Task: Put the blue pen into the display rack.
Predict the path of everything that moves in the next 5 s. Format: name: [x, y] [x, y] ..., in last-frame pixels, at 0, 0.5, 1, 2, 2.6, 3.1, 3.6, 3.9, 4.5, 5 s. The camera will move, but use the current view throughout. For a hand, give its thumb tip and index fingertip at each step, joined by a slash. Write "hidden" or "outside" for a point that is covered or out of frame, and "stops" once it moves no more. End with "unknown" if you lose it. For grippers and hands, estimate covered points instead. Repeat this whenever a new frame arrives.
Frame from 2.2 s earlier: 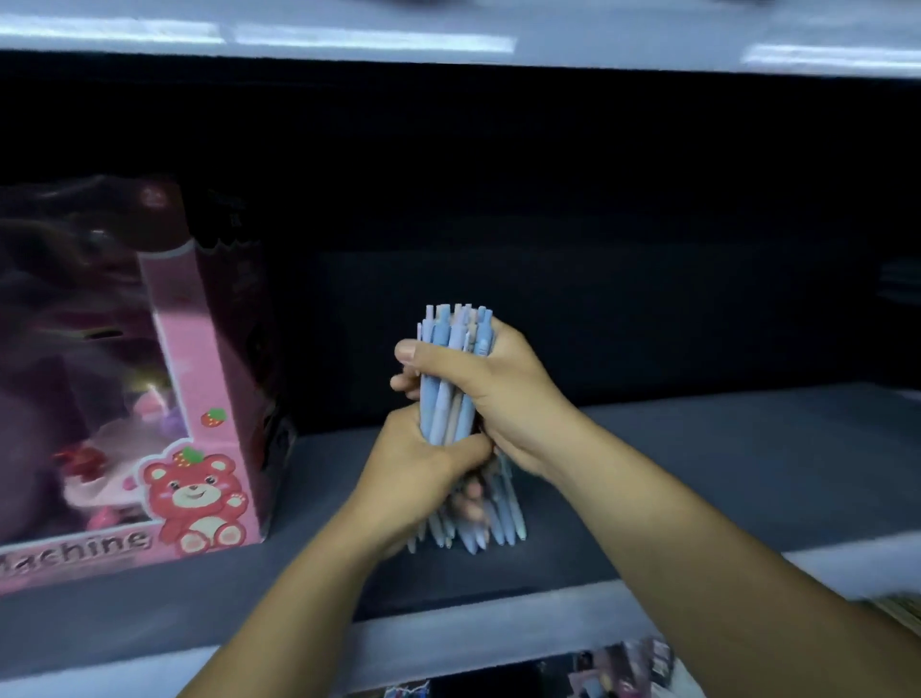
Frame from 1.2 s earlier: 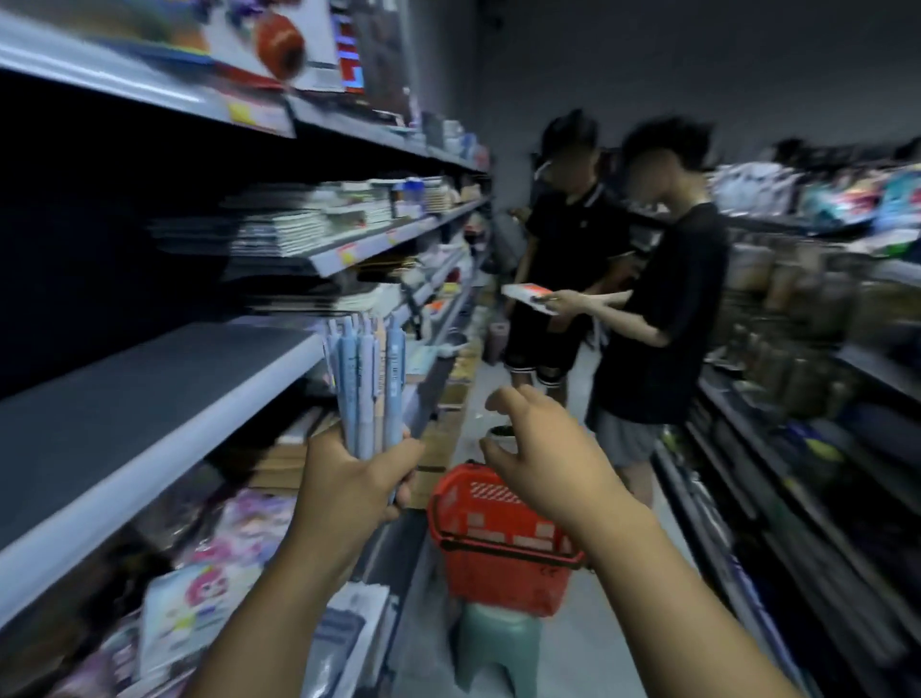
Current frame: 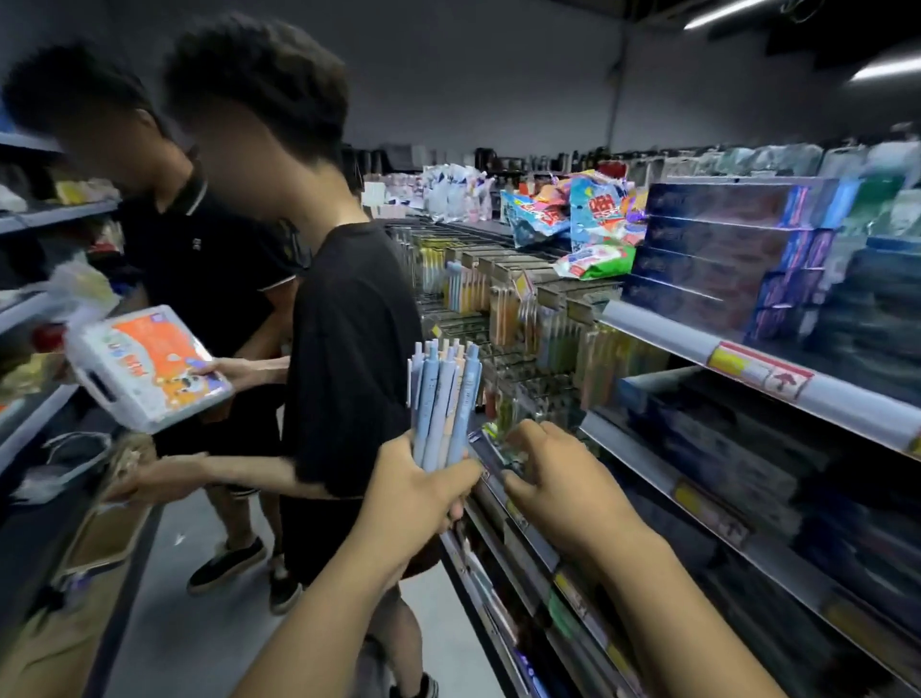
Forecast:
bundle of pastel pens: [439, 425] [452, 325] [424, 293] [349, 260] [303, 248] [249, 250] [187, 253] [159, 260] [119, 281] [68, 298]
peach pen: hidden hidden hidden hidden hidden hidden [191, 249] [161, 257] [119, 274] [74, 284]
left hand: [475, 466]/[462, 460] [473, 348]/[470, 345] [439, 310]/[437, 308] [362, 271]/[360, 269] [315, 258]/[314, 255] [261, 256]/[261, 254] [204, 255]/[198, 259] [173, 262]/[173, 266] [130, 282]/[131, 284] [82, 302]/[86, 300]
right hand: [501, 467]/[510, 441] [485, 372]/[488, 358] [450, 332]/[453, 324] [368, 288]/[369, 283] [325, 270]/[324, 267] [272, 265]/[269, 263] [209, 264]/[205, 262] [175, 265]/[175, 261] [121, 271]/[124, 273] [73, 280]/[74, 283]

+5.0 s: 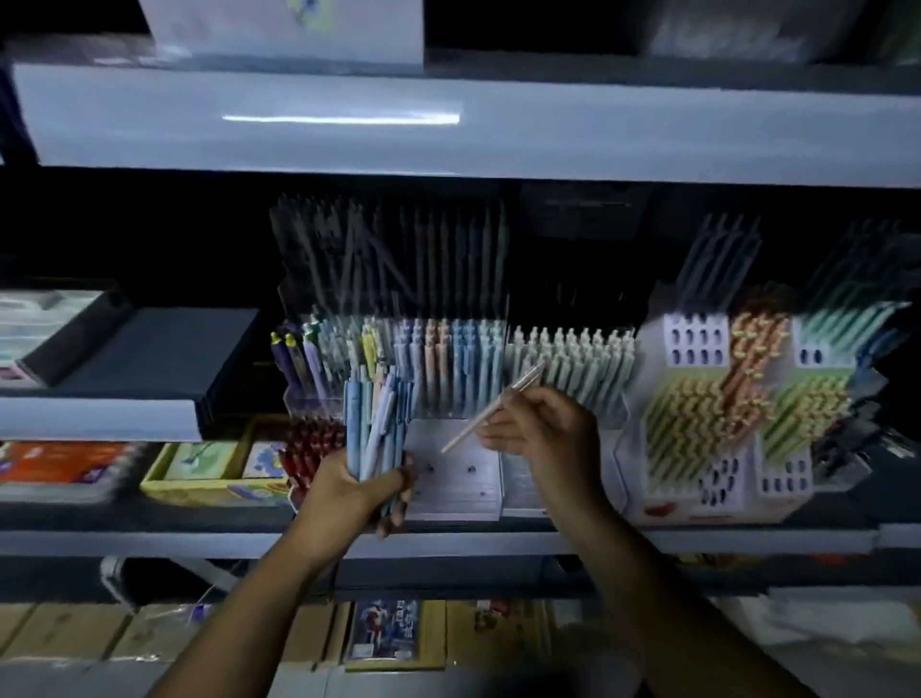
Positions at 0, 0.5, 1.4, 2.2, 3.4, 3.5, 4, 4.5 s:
bundle of pastel pens: [376, 435] [337, 443] [325, 465] [344, 469] [317, 484] [318, 485] [325, 485] [340, 484]
peach pen: [492, 409] [451, 431] [437, 438] hidden hidden hidden hidden hidden
lavender pen: hidden hidden hidden [378, 447] [414, 438] [413, 439] stops
left hand: [406, 470]/[405, 479] [376, 471]/[380, 465] [361, 489]/[366, 482] [384, 485]/[388, 481] [360, 509]/[358, 505] [361, 510]/[359, 504] [366, 508]/[362, 507] [383, 508]/[375, 500]
right hand: [508, 398]/[501, 409] [461, 423]/[459, 436] [436, 433]/[450, 453] [413, 444]/[410, 451] [413, 431]/[421, 440] [411, 435]/[425, 448] [412, 438]/[418, 449] [394, 447]/[387, 453]

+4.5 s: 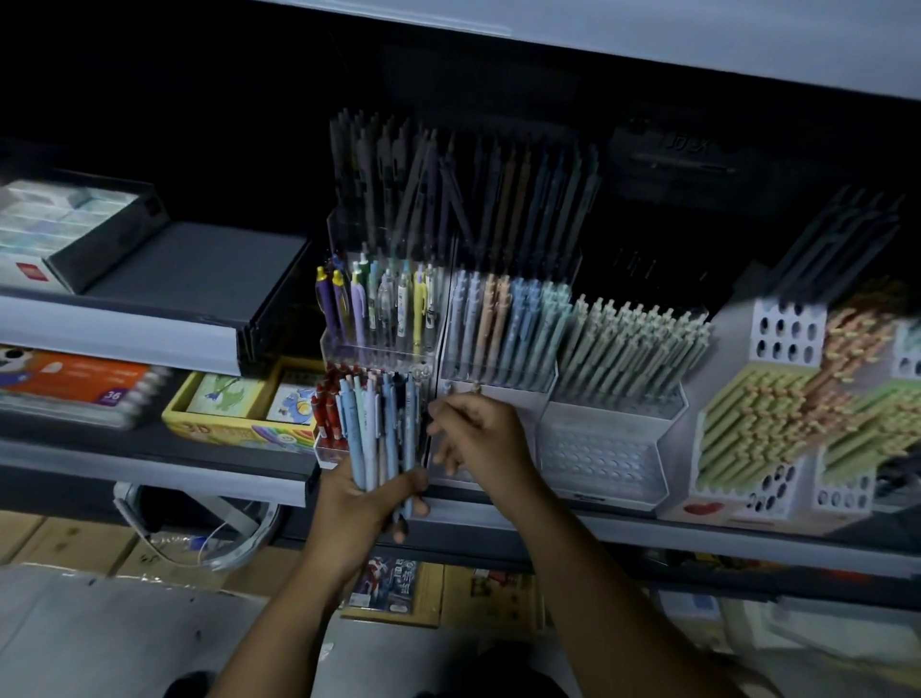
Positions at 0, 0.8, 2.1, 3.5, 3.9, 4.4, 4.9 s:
bundle of pastel pens: [378, 440] [409, 435] [401, 441] [367, 447] [373, 446] [378, 443] [422, 445]
blue pen: [410, 435] [536, 392] hidden hidden hidden hidden hidden
lavender pen: hidden hidden [440, 426] [470, 400] stops
blue pen: hidden hidden hidden [391, 433] [397, 433] [403, 429] [458, 434]
left hand: [422, 471]/[414, 462] [444, 459]/[439, 462] [439, 463]/[434, 463] [409, 467]/[398, 471] [416, 467]/[407, 470] [416, 461]/[415, 472] [464, 467]/[457, 488]
right hand: [438, 408]/[430, 414] [547, 387]/[546, 396] [463, 400]/[469, 410] [474, 381]/[479, 381] [463, 391]/[470, 388] [459, 401]/[477, 373] [460, 415]/[460, 410]

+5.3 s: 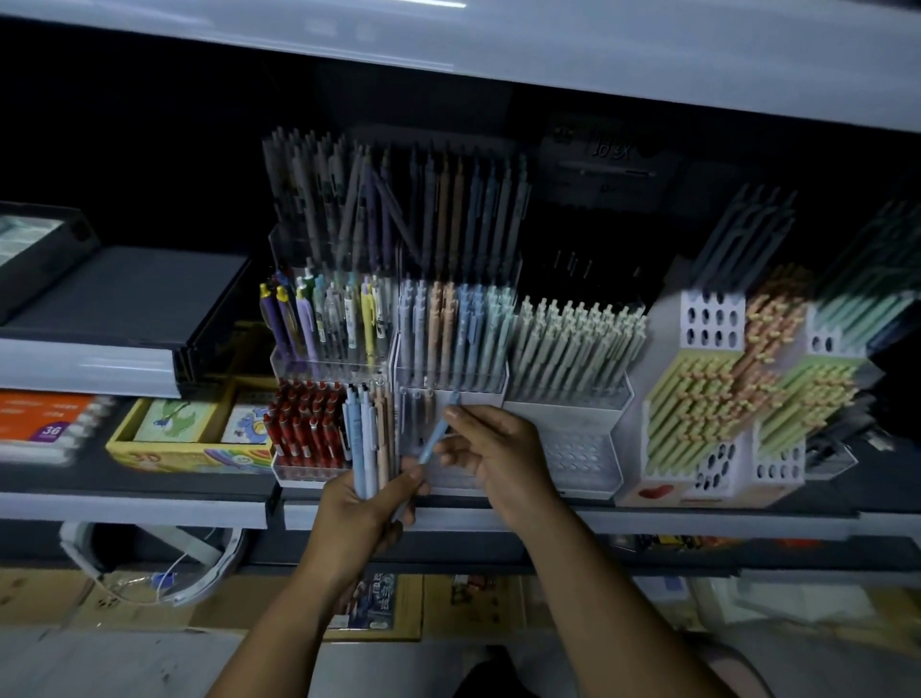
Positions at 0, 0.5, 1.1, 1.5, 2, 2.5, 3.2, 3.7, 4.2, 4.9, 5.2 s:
bundle of pastel pens: [370, 450] [362, 456] [360, 452] [354, 446] [351, 449] [352, 456] [303, 471] [300, 472] [330, 465] [337, 455] [334, 456]
blue pen: [439, 427] [483, 407] [474, 401] [467, 414] [465, 416] hidden hidden hidden hidden hidden hidden
lavender pen: hidden [391, 436] [399, 433] [395, 425] [392, 427] [397, 432] [415, 413] [406, 421] [409, 416] [413, 409] [413, 409]
peach pen: hidden hidden hidden hidden hidden [374, 438] [339, 441] [344, 446] [369, 445] [445, 400] [444, 400]
left hand: [414, 466]/[419, 476] [398, 484]/[392, 481] [394, 472]/[395, 476] [391, 463]/[391, 469] [386, 469]/[387, 473] [385, 476]/[388, 481] [343, 481]/[352, 480] [342, 484]/[358, 477] [368, 484]/[382, 479] [373, 471]/[383, 472] [375, 474]/[377, 475]
right hand: [448, 415]/[441, 420] [494, 390]/[496, 389] [476, 388]/[477, 391] [466, 410]/[470, 417] [467, 424]/[469, 428] [406, 416]/[401, 416] [410, 410]/[417, 410] [400, 423]/[408, 437] [374, 425]/[379, 433] [470, 372]/[463, 371] [451, 388]/[449, 385]

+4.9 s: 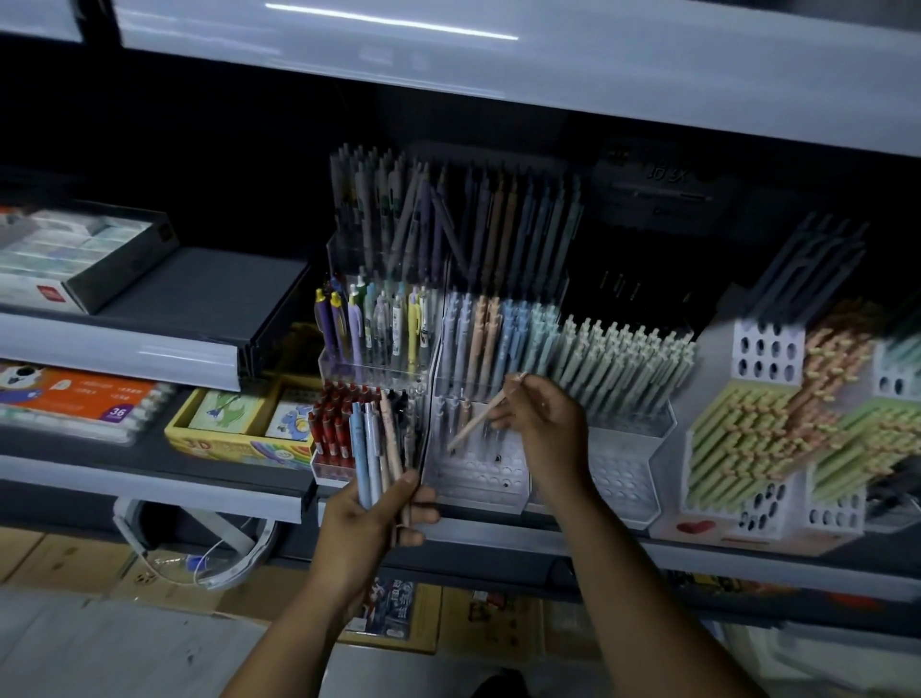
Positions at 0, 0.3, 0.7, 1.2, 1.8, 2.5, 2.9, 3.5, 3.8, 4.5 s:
bundle of pastel pens: [376, 458] [372, 458] [376, 459] [385, 459] [393, 457] [417, 458] [414, 454] [401, 453] stops
peach pen: [484, 413] [481, 413] [477, 411] [468, 426] stops
pale blue-green pen: hidden hidden hidden hidden hidden [465, 439] [490, 414] [526, 420] [521, 419] [516, 417]
peach pen: [391, 443] [391, 443] [399, 439] [409, 438] [417, 438] [450, 444] [461, 441] [439, 438] stops
left hand: [409, 477]/[418, 479] [410, 480]/[412, 481] [398, 464]/[408, 493] [404, 472]/[408, 498] [411, 472]/[414, 491] [439, 474]/[448, 516] [440, 477]/[445, 513] [428, 471]/[435, 495] [425, 472]/[432, 492] [423, 470]/[429, 490]
right hand: [510, 387]/[503, 386] [490, 401]/[487, 398] [486, 397]/[487, 392] [473, 415]/[481, 406] [478, 413]/[484, 396] [455, 447]/[440, 447] [504, 407]/[494, 410] [528, 411]/[533, 412] [520, 413]/[530, 411] [520, 410]/[519, 413]

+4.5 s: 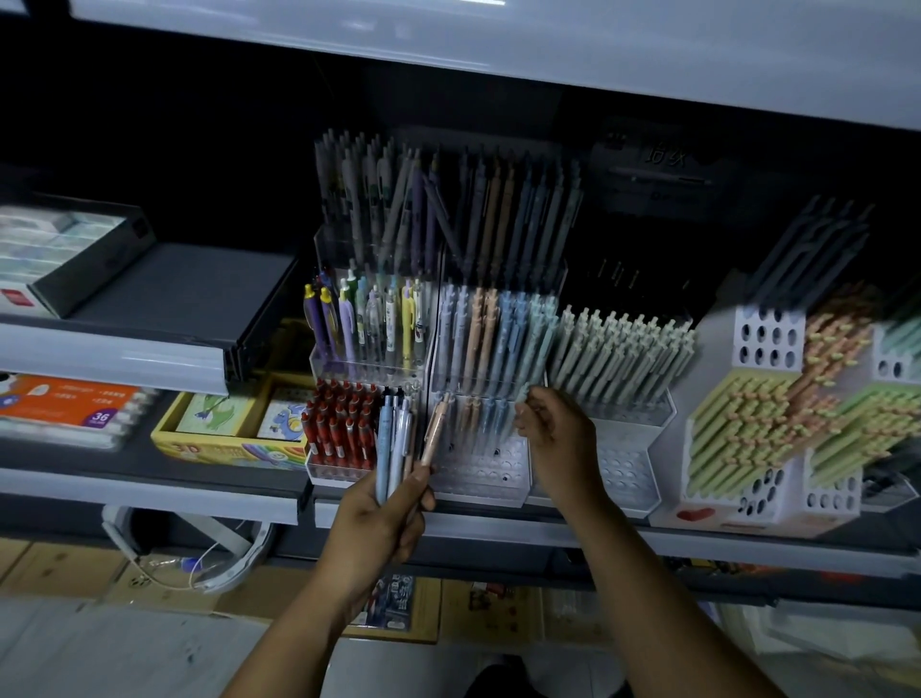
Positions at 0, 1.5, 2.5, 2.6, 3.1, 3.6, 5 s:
bundle of pastel pens: [393, 453] [403, 462] [365, 465] [364, 465] [368, 461] [370, 463] [385, 463]
peach pen: [435, 433] [442, 443] [475, 424] [473, 425] [463, 428] stops
left hand: [423, 469]/[429, 490] [431, 476]/[436, 509] [394, 479]/[402, 501] [391, 480]/[400, 506] [394, 478]/[403, 478] [395, 479]/[406, 481] [406, 476]/[411, 490]
right hand: [520, 403]/[519, 407] [477, 450]/[468, 452] [485, 412]/[489, 407] [484, 412]/[487, 404] [465, 422]/[474, 424] [458, 427]/[470, 432] [512, 404]/[511, 402]

